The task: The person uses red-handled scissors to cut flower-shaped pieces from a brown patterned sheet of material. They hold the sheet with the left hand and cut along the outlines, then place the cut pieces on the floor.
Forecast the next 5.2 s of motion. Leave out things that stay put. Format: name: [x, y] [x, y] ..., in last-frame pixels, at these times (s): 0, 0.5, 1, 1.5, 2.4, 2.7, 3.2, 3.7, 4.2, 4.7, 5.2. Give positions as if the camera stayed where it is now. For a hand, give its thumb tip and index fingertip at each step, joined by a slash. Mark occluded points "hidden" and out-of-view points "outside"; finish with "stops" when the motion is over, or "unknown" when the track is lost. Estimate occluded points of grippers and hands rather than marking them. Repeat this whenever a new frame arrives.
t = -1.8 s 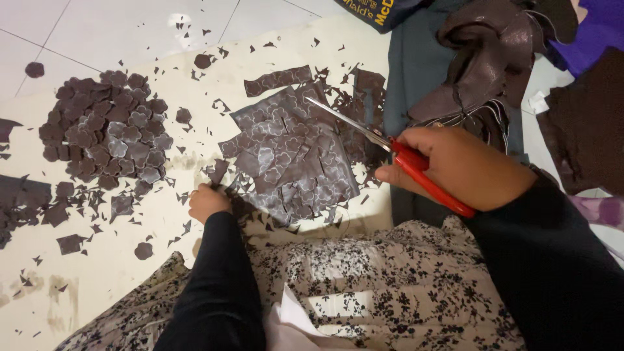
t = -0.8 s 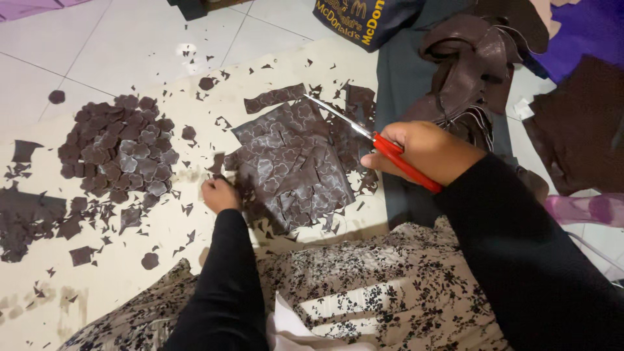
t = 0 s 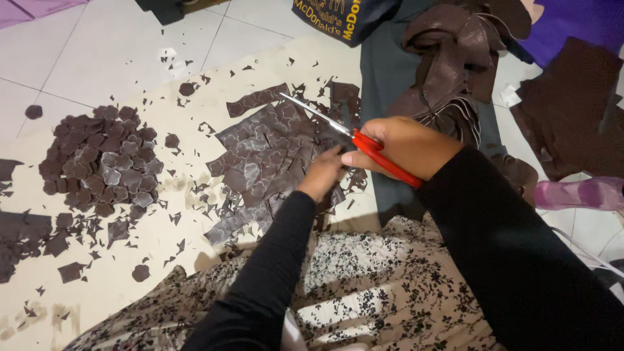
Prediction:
red-handled scissors: [355, 137] [368, 146] [361, 143] [359, 140] [355, 140] [361, 139] [359, 142] [343, 130] [343, 113] [285, 105] [362, 55]
brown sheet with flower outlines: [275, 166] [275, 166] [275, 166] [275, 166] [275, 166] [275, 166] [282, 165] [301, 177] [285, 166] [250, 110] [291, 158]
narrow brown patterned strip: [237, 222] [237, 222] [276, 148] [279, 156] [272, 152] [272, 152] [272, 152] hidden hidden hidden hidden
left hand: [347, 152]/[350, 140] [308, 196]/[281, 167] [263, 180]/[266, 162] [283, 187]/[267, 164] [264, 197]/[250, 185] [319, 208]/[317, 191] [319, 205]/[316, 191] [287, 159]/[283, 159] [238, 99]/[243, 106] [256, 98]/[258, 98] [266, 93]/[241, 68]
right hand: [345, 163]/[375, 164] [356, 172]/[379, 161] [347, 170]/[379, 165] [348, 166]/[381, 166] [343, 164]/[380, 162] [349, 165]/[378, 162] [348, 170]/[378, 160] [334, 156]/[354, 144] [329, 136]/[341, 137] [270, 160]/[288, 117] [325, 97]/[324, 76]

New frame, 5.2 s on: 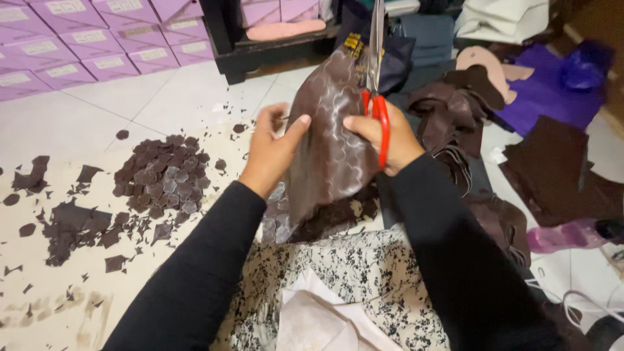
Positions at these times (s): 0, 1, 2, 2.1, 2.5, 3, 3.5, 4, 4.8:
red-handled scissors: [374, 96] [397, 74] [346, 121] [337, 135] [334, 146] [346, 137] stops
brown sheet with flower outlines: [330, 138] [341, 98] [269, 71] [240, 77] [257, 69] [255, 68] [259, 62] [258, 61] [256, 67]
left hand: [305, 119]/[289, 104] [353, 176]/[360, 190] [283, 109]/[290, 109] [268, 105]/[277, 103] [274, 98]/[282, 98] [290, 98]/[304, 91] [288, 94]/[303, 85] [284, 94]/[293, 80] [276, 94]/[292, 81]
right hand: [348, 121]/[348, 109] [361, 90]/[358, 78] [334, 125]/[334, 134] [321, 140]/[327, 152] [321, 151]/[329, 164] [336, 142]/[338, 162] [336, 141]/[343, 163] [336, 140]/[347, 167] [330, 146]/[346, 167]

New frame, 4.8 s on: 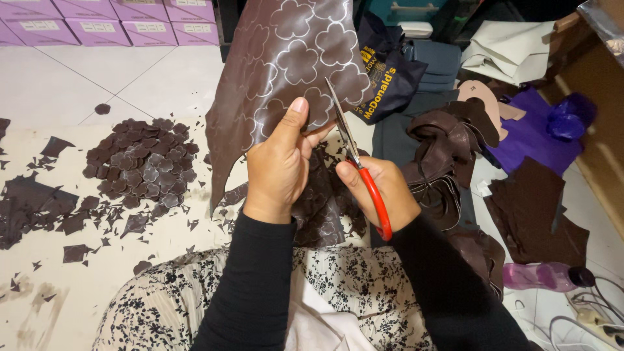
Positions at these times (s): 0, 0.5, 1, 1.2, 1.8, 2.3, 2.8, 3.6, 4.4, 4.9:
red-handled scissors: [358, 163] [363, 161] [361, 159] [361, 158] [364, 153] [370, 150] [369, 149] [372, 145] [380, 142] [389, 139]
brown sheet with flower outlines: [287, 78] [295, 82] [297, 81] [299, 80] [297, 85] [307, 87] [309, 86] [312, 89] [328, 94] [345, 99]
left hand: [295, 105]/[313, 93] [318, 115]/[324, 113] [317, 119]/[323, 122] [321, 116]/[323, 113] [332, 120]/[337, 115] [339, 127]/[342, 124] [335, 125]/[341, 126] [335, 131]/[338, 130] [350, 140]/[359, 138] [364, 145]/[371, 157]
right hand: [340, 167]/[351, 189] [349, 162]/[356, 186] [348, 157]/[358, 187] [347, 158]/[354, 186] [352, 151]/[358, 186] [357, 145]/[357, 177] [356, 146]/[361, 178] [360, 144]/[362, 176] [370, 138]/[365, 172] [386, 132]/[363, 165]

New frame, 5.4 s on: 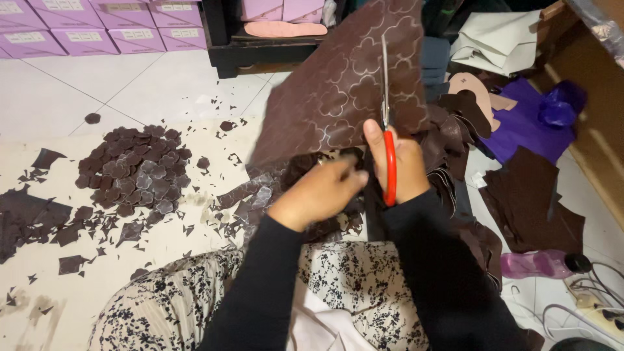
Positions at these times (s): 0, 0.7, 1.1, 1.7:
red-handled scissors: [387, 127] [366, 182] [365, 173] [365, 159]
brown sheet with flower outlines: [346, 96] [312, 147] [313, 154] [323, 133]
left hand: [366, 176]/[359, 165] [320, 150]/[299, 106] [313, 134]/[313, 120] [321, 108]/[326, 105]
right hand: [366, 125]/[375, 155] [352, 181]/[358, 198] [355, 177]/[358, 198] [355, 157]/[342, 183]

